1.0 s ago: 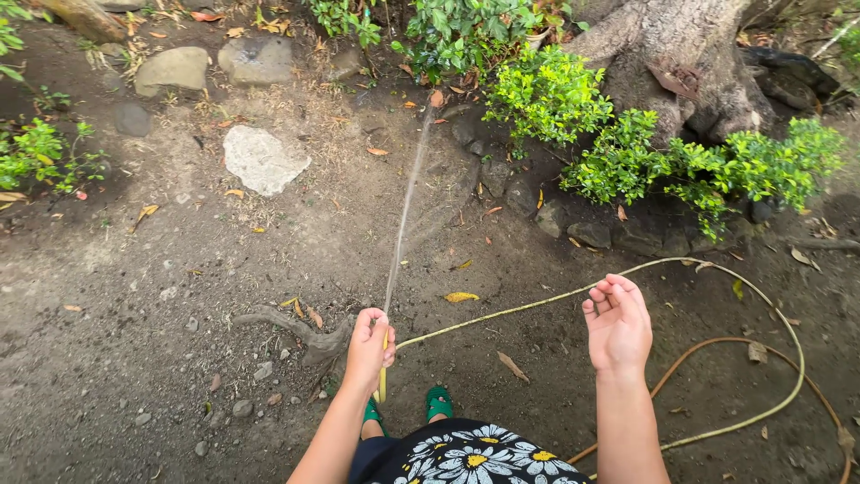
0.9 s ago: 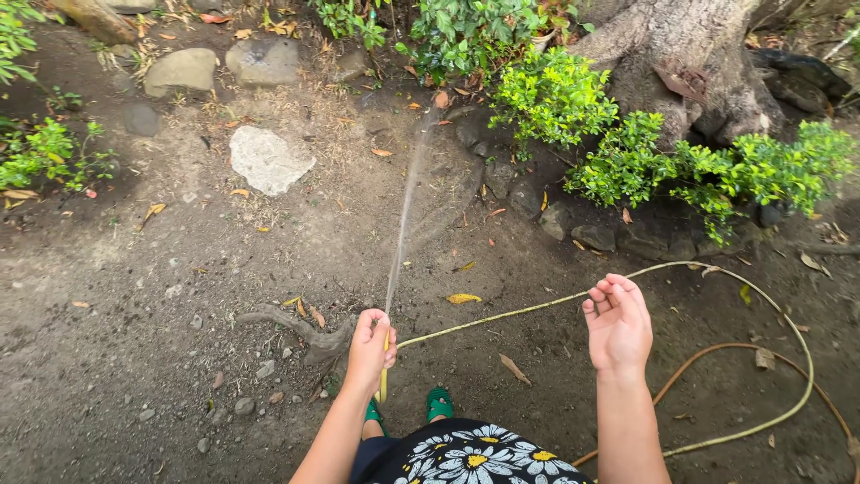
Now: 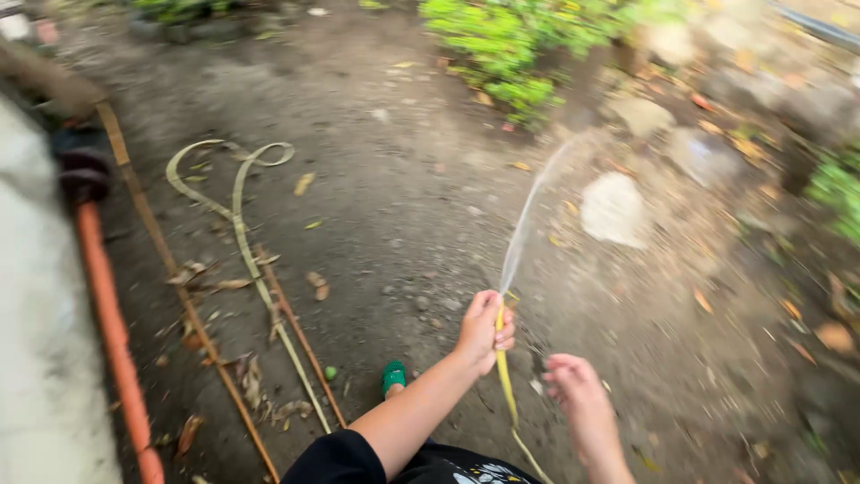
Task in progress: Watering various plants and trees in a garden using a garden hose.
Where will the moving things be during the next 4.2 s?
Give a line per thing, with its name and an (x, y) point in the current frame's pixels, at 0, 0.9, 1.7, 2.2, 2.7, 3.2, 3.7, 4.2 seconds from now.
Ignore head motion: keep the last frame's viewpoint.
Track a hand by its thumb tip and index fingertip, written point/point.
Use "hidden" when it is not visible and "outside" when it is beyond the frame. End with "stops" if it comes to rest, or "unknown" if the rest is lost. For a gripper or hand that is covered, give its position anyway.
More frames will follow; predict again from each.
yellow garden hose: (505, 374) (432, 221) (321, 171) (277, 113) (262, 98) (243, 53) (209, 13) outside
left hand: (497, 299)/(499, 300) (391, 153)/(393, 152) (242, 143)/(245, 138) (125, 44)/(133, 37) (126, 27)/(133, 29) outside outside outside
right hand: (573, 369)/(563, 361) (462, 243)/(465, 260) (349, 166)/(362, 171) (389, 153)/(394, 151) (382, 76)/(387, 80) (328, 31)/(342, 42) outside/(281, 5) outside/(206, 0)

